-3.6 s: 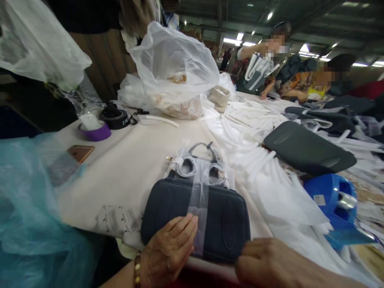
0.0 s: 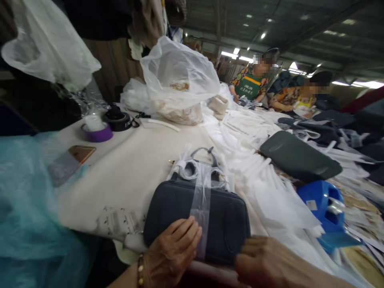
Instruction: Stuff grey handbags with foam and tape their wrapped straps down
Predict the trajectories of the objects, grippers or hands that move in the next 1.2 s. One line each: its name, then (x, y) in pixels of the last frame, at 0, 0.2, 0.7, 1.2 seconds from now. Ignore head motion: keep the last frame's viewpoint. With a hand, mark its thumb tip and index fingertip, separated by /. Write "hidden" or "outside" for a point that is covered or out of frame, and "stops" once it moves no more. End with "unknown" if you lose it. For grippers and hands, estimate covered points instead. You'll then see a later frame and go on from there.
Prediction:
left hand: (195, 247)/(204, 233) (193, 249)/(203, 235) (192, 250)/(202, 235) (191, 250)/(198, 244)
right hand: (239, 264)/(240, 278) (213, 225)/(209, 230) (197, 205)/(199, 207) (203, 211)/(196, 208)

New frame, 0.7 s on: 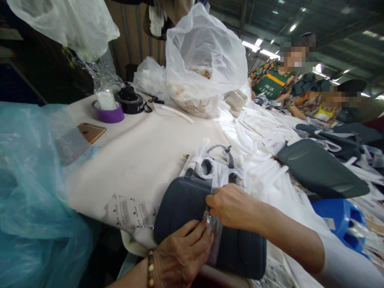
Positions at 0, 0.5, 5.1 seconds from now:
grey handbag with wrapped straps: (209, 212) (219, 220) hidden
left hand: (205, 256)/(215, 241) (205, 257)/(211, 251) unknown
right hand: (212, 208)/(214, 210) (224, 218)/(213, 213) outside

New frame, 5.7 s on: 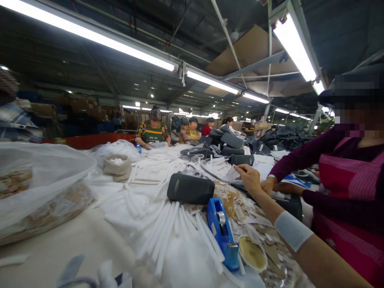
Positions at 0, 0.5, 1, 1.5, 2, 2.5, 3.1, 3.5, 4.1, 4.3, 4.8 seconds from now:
paper hang tags on a string: (232, 174) (188, 192) (157, 224) (163, 234) (167, 242) (164, 267) outside outside outside outside outside
right hand: (234, 164)/(236, 169) (196, 181)/(199, 184) (162, 215)/(165, 215) (170, 221)/(175, 220) (175, 228)/(180, 226) (174, 255)/(180, 253) (153, 283)/outside outside outside outside outside

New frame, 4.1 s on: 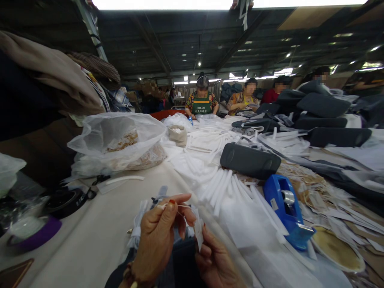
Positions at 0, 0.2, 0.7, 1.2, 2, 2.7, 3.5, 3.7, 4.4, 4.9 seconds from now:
grey handbag with wrapped straps: (180, 264) (180, 264) (180, 264) (180, 264) (180, 264) (180, 264) (180, 264) (146, 250) (157, 243) (160, 254)
paper hang tags on a string: (199, 230) (202, 230) (205, 248) (181, 259) (180, 248) (182, 253) (188, 225) (189, 199) (185, 200) (188, 198)
left hand: (177, 202)/(189, 198) (175, 208)/(188, 203) (199, 245)/(216, 236) (173, 230)/(184, 225) (164, 216)/(176, 213) (162, 217)/(174, 214) (167, 208)/(168, 207) (166, 194)/(165, 199) (170, 199)/(168, 193) (170, 197)/(171, 201)
right hand: (206, 227)/(201, 230) (208, 224)/(207, 231) (210, 238)/(210, 222) unknown

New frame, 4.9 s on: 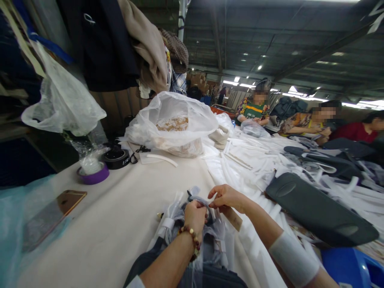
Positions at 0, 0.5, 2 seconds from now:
grey handbag with wrapped straps: (195, 270) (196, 280) (174, 277)
paper hang tags on a string: (232, 218) (223, 224) (204, 218)
left hand: (206, 202)/(207, 207) (208, 215)/(207, 217) (223, 278)/(223, 241)
right hand: (210, 206)/(210, 200) (209, 212)/(209, 209) (204, 223)/(206, 207)

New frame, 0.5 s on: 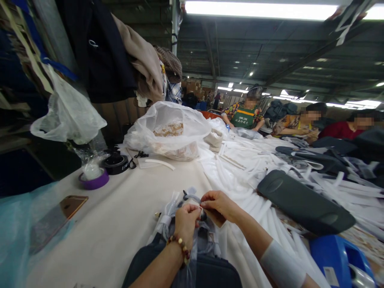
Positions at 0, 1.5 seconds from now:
grey handbag with wrapped straps: (192, 268) (171, 264)
paper hang tags on a string: (215, 217) (197, 212)
left hand: (202, 210)/(201, 212) (214, 261)/(215, 231)
right hand: (202, 206)/(203, 205) (197, 215)/(200, 203)

